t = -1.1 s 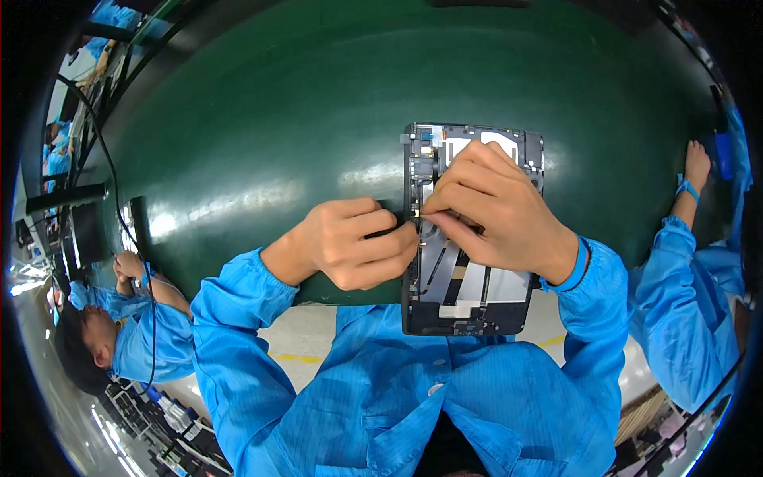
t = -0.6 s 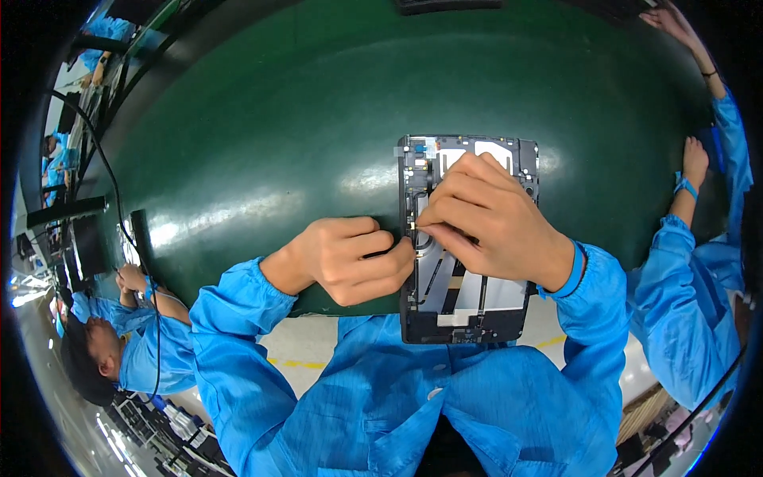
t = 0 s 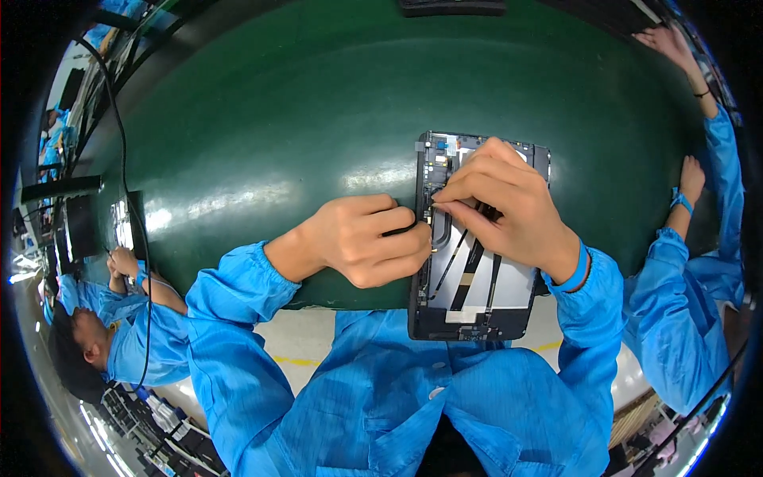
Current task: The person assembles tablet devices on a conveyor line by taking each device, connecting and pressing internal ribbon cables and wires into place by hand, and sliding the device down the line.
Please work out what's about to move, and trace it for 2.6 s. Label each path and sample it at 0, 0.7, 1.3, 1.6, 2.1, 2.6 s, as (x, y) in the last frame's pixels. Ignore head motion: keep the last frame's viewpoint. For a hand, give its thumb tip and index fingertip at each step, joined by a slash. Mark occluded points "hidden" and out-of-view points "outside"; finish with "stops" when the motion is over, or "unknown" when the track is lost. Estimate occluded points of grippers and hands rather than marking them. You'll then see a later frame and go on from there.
open black tablet with exposed silver panel and cables: (479, 237) (479, 237) (479, 237) (479, 237) (479, 237) (442, 160)
left hand: (402, 250)/(419, 238) (407, 212)/(421, 200) (405, 204)/(429, 186) (408, 205)/(437, 185) (427, 319)/(470, 306) (434, 273)/(485, 258)
right hand: (451, 208)/(450, 199) (449, 185)/(442, 166) (455, 178)/(448, 160) (456, 178)/(450, 158) (528, 111)/(526, 87) (518, 97)/(528, 72)

